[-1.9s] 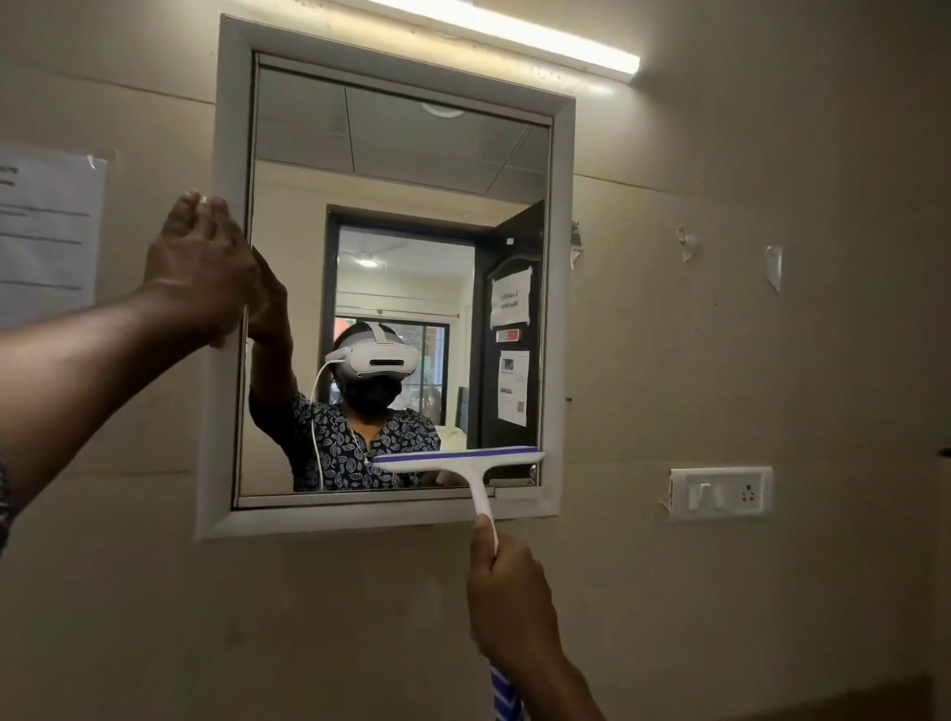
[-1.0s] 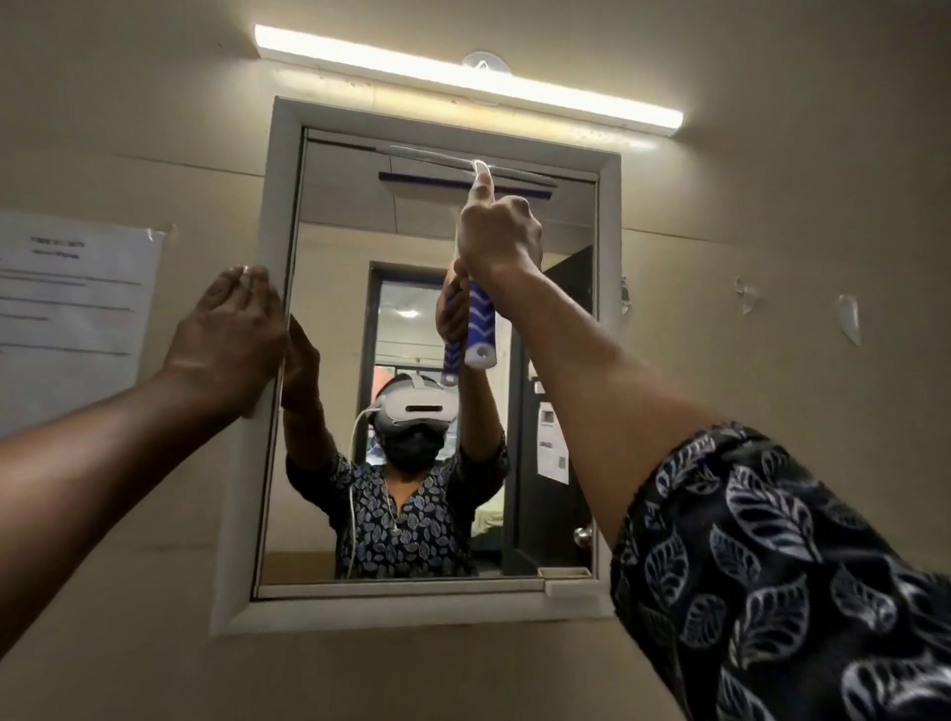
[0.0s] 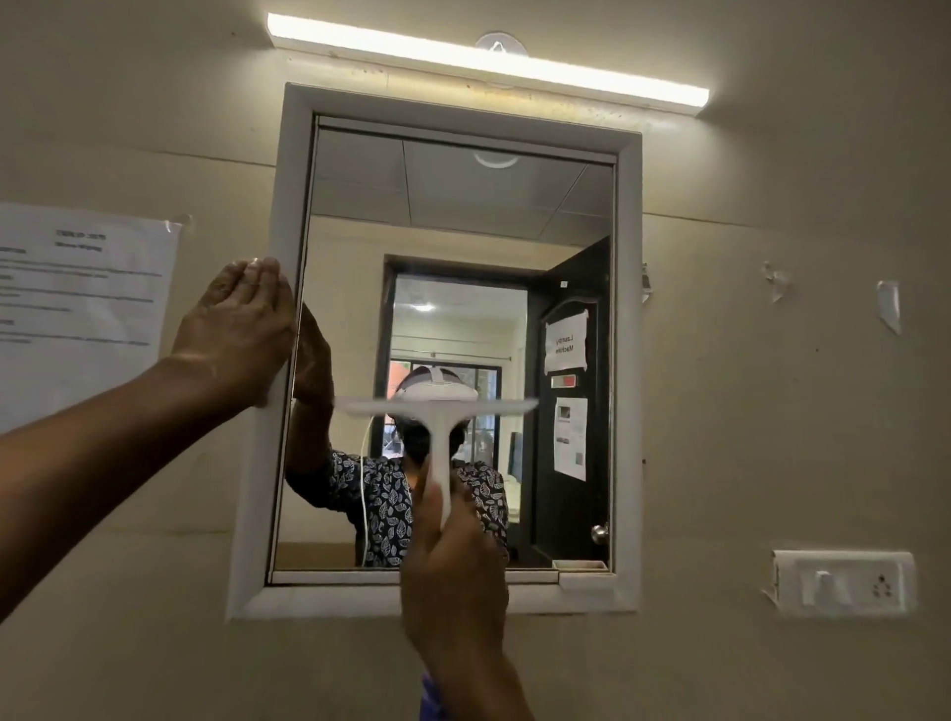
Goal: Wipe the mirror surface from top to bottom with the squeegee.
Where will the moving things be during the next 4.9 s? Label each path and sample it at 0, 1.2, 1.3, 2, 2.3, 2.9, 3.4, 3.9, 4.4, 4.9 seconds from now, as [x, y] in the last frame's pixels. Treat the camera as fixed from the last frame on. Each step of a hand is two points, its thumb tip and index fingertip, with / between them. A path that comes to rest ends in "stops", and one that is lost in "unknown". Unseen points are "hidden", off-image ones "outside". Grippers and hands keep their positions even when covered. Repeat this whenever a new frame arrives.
white squeegee with blue handle: [441, 498] [459, 416] [456, 295] [430, 241] [409, 347] [403, 453] [385, 548] [382, 546] [379, 542] [368, 653]
left hand: [265, 384]/[280, 265] [290, 399]/[294, 301] [279, 394]/[293, 301] [271, 374]/[304, 300] [269, 394]/[296, 304] [263, 389]/[294, 306] [263, 373]/[296, 304] [267, 368]/[288, 315] [274, 366]/[291, 311] [277, 369]/[291, 312]
right hand: [427, 497]/[407, 505] [451, 346]/[427, 410] [449, 241]/[433, 309] [420, 207]/[413, 255] [399, 316]/[385, 364] [388, 439]/[374, 462] [367, 550]/[348, 559] [362, 523]/[347, 555] [371, 489]/[351, 542] [356, 604]/[343, 680]

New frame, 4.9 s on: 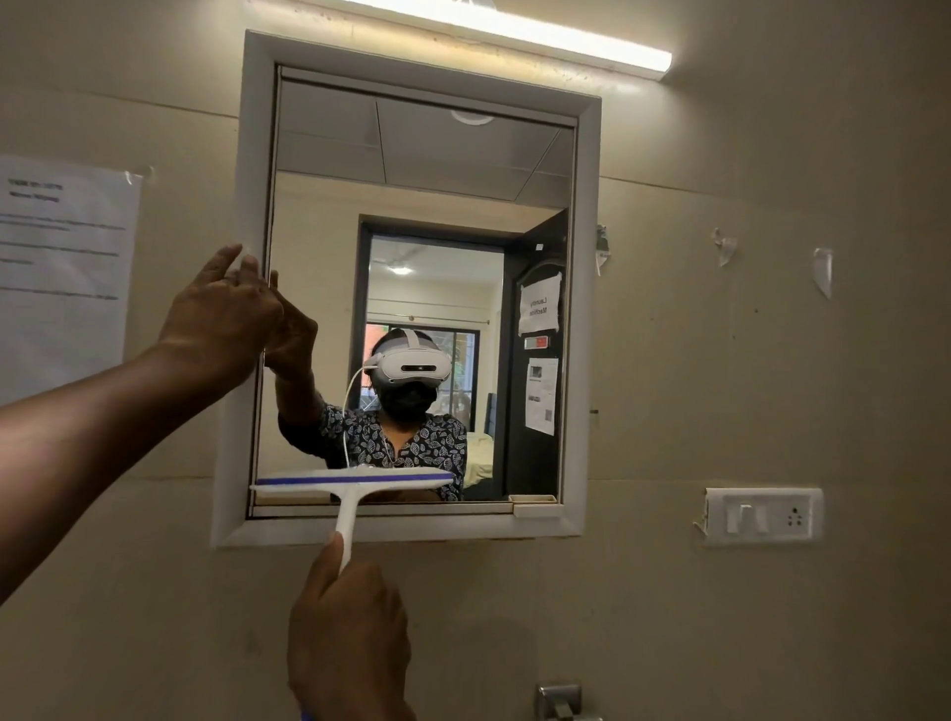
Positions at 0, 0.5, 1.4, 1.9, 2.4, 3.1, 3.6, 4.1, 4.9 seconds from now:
white squeegee with blue handle: [342, 562] [436, 295] [480, 151] [493, 158] [501, 166] [509, 245] [503, 332] [505, 372] [496, 535]
left hand: [249, 321]/[262, 266] [249, 312]/[267, 260] [255, 305]/[273, 261] [263, 306]/[283, 262] [254, 303]/[270, 255] [250, 317]/[266, 266] [250, 315]/[264, 269] [252, 317]/[261, 284] [228, 345]/[239, 320]
right hand: [331, 523]/[320, 583] [436, 228]/[419, 292] [481, 114]/[471, 142] [487, 126]/[478, 152] [499, 111]/[490, 161] [501, 196]/[487, 241] [498, 296]/[474, 351] [499, 332]/[477, 380] [485, 501]/[467, 549]

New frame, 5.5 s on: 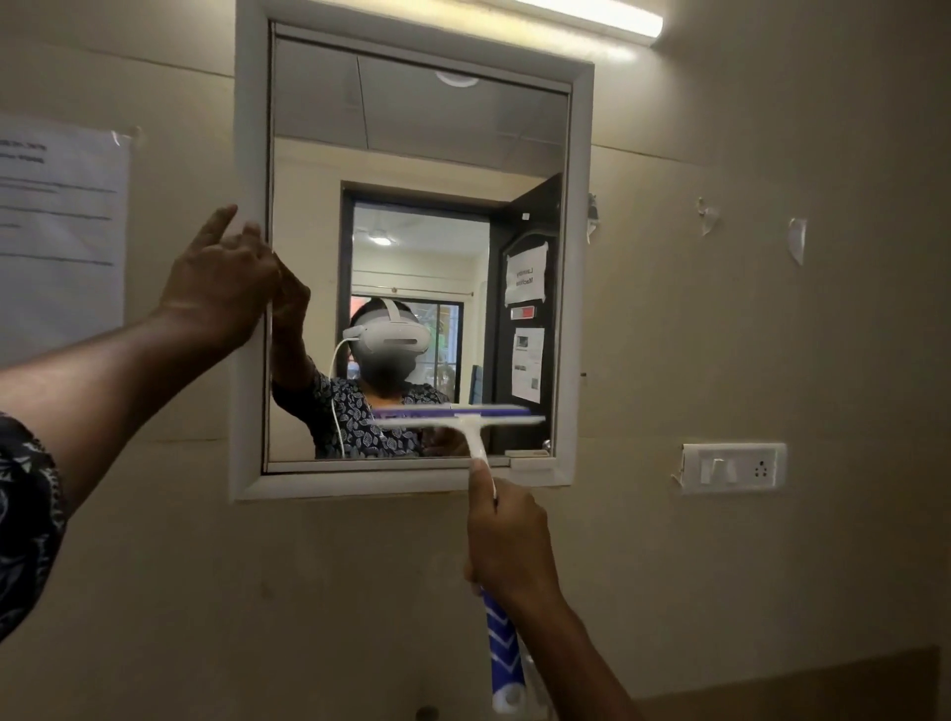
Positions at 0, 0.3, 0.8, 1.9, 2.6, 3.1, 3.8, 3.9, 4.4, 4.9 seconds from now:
white squeegee with blue handle: [484, 494] [411, 236] [350, 110] [363, 260] [364, 512] [390, 307] [399, 300] [398, 348] [386, 492] [394, 438]
left hand: [239, 289]/[251, 241] [244, 291]/[262, 232] [258, 273]/[271, 221] [242, 317]/[256, 223] stops
right hand: [466, 447]/[450, 496] [405, 182]/[391, 247] [345, 50]/[345, 109] [351, 224]/[349, 271] [341, 505]/[332, 548] [381, 246]/[366, 308] [388, 279]/[377, 329] [386, 328]/[373, 374] [370, 493]/[360, 546] [386, 418]/[361, 457]

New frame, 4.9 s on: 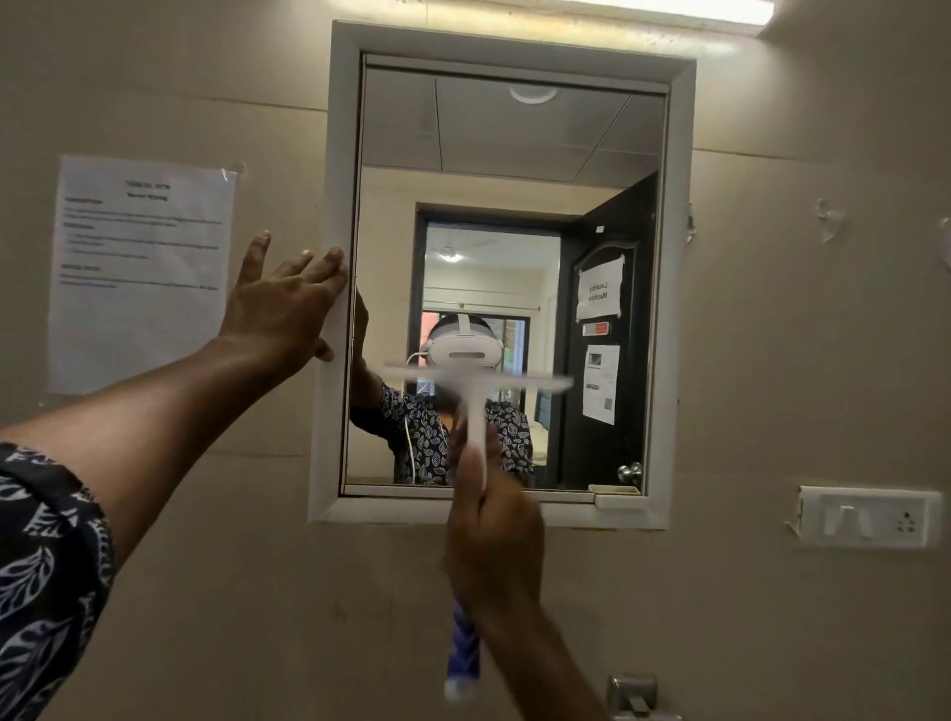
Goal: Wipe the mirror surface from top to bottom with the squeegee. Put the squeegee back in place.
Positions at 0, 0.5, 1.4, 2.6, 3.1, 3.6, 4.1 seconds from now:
white squeegee with blue handle: [474, 473] [583, 161] [564, 461] [590, 428] outside outside outside
left hand: [325, 340]/[342, 250] [326, 341]/[344, 252] [321, 345]/[339, 255] [314, 368]/[337, 280] unknown
right hand: [466, 451]/[438, 491] [586, 108]/[588, 152] [561, 459]/[530, 481] [583, 417]/[553, 456] outside outside outside

